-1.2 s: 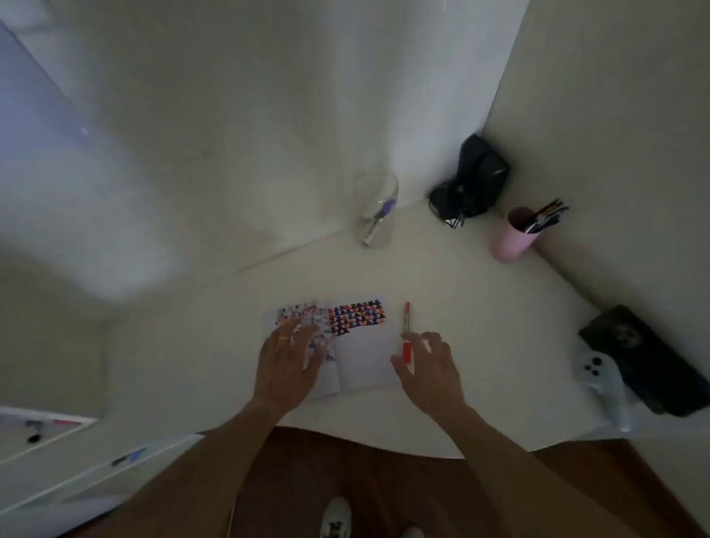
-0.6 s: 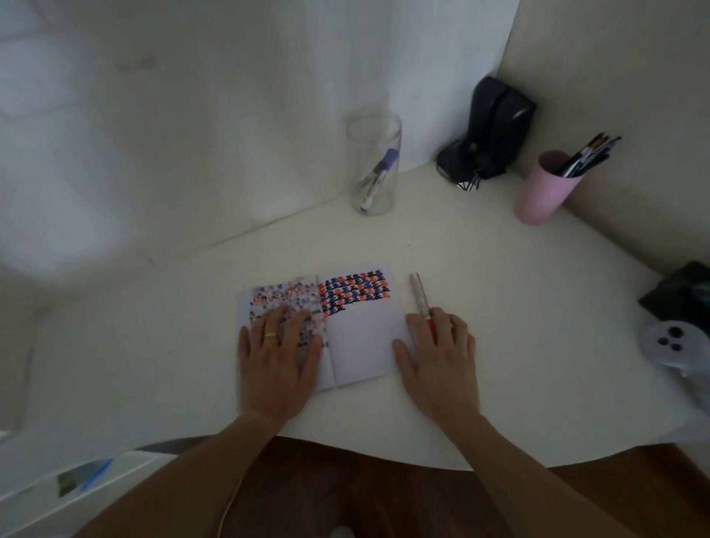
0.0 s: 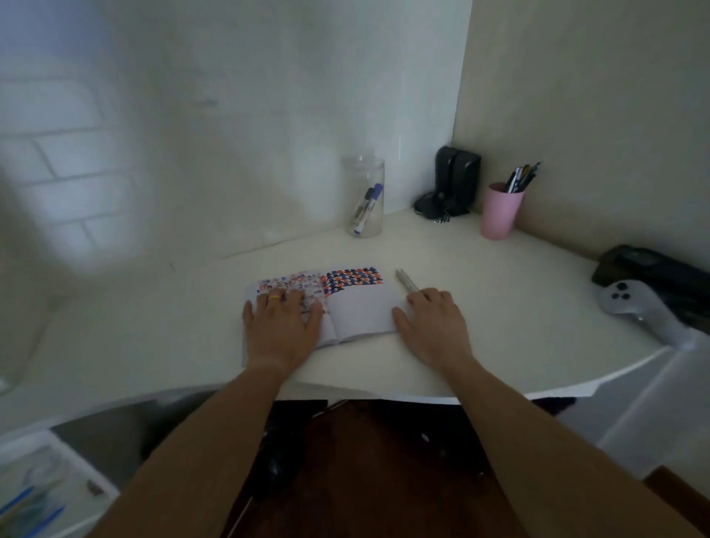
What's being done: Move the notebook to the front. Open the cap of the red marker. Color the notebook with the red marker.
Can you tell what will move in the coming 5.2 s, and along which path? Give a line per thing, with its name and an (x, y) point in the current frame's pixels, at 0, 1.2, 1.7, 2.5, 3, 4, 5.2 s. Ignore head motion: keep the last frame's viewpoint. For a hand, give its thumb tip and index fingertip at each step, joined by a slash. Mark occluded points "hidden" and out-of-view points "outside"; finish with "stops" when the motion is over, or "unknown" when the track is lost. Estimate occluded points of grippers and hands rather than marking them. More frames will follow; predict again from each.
red marker with white barrel: (410, 285) (354, 257) (363, 239) (374, 253) (402, 231) (380, 268) (380, 270)
red marker cap: hidden hidden (362, 260) (333, 257) (309, 242) (324, 274) (324, 275)
left hand: (313, 307)/(299, 304) (330, 249)/(333, 252) (334, 255)/(339, 245) (347, 262)/(350, 261) (314, 236)/(310, 260) (335, 280)/(345, 275) (335, 285)/(343, 277)
right hand: (399, 311)/(414, 310) (366, 269)/(362, 255) (362, 244)/(354, 246) (354, 245)/(355, 261) (381, 225)/(378, 236) (360, 278)/(358, 276) (360, 281)/(358, 280)

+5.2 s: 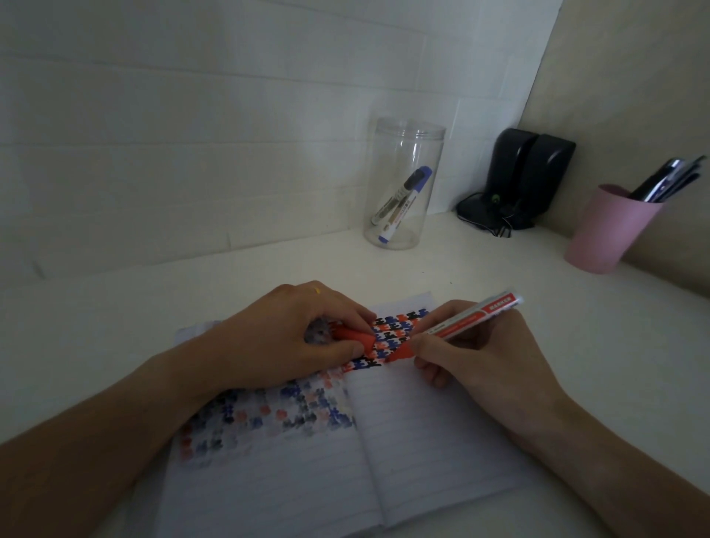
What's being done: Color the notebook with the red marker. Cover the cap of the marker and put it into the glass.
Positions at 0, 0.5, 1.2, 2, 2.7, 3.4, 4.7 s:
red marker with white barrel: (457, 325) (452, 331) (459, 324) (462, 299) (442, 296) (438, 309) (437, 242)
red marker cap: (354, 338) (355, 340) (355, 339) (343, 287) (362, 294) (371, 317) (468, 201)
left hand: (364, 349)/(378, 330) (363, 349)/(380, 329) (366, 349)/(380, 330) (349, 294)/(357, 278) (360, 302)/(370, 275) (380, 328)/(376, 299) (344, 319)/(375, 316)
right hand: (415, 344)/(413, 343) (410, 347)/(411, 345) (418, 341)/(415, 342) (448, 300)/(437, 293) (437, 305)/(422, 293) (437, 302)/(427, 326) (445, 236)/(464, 193)

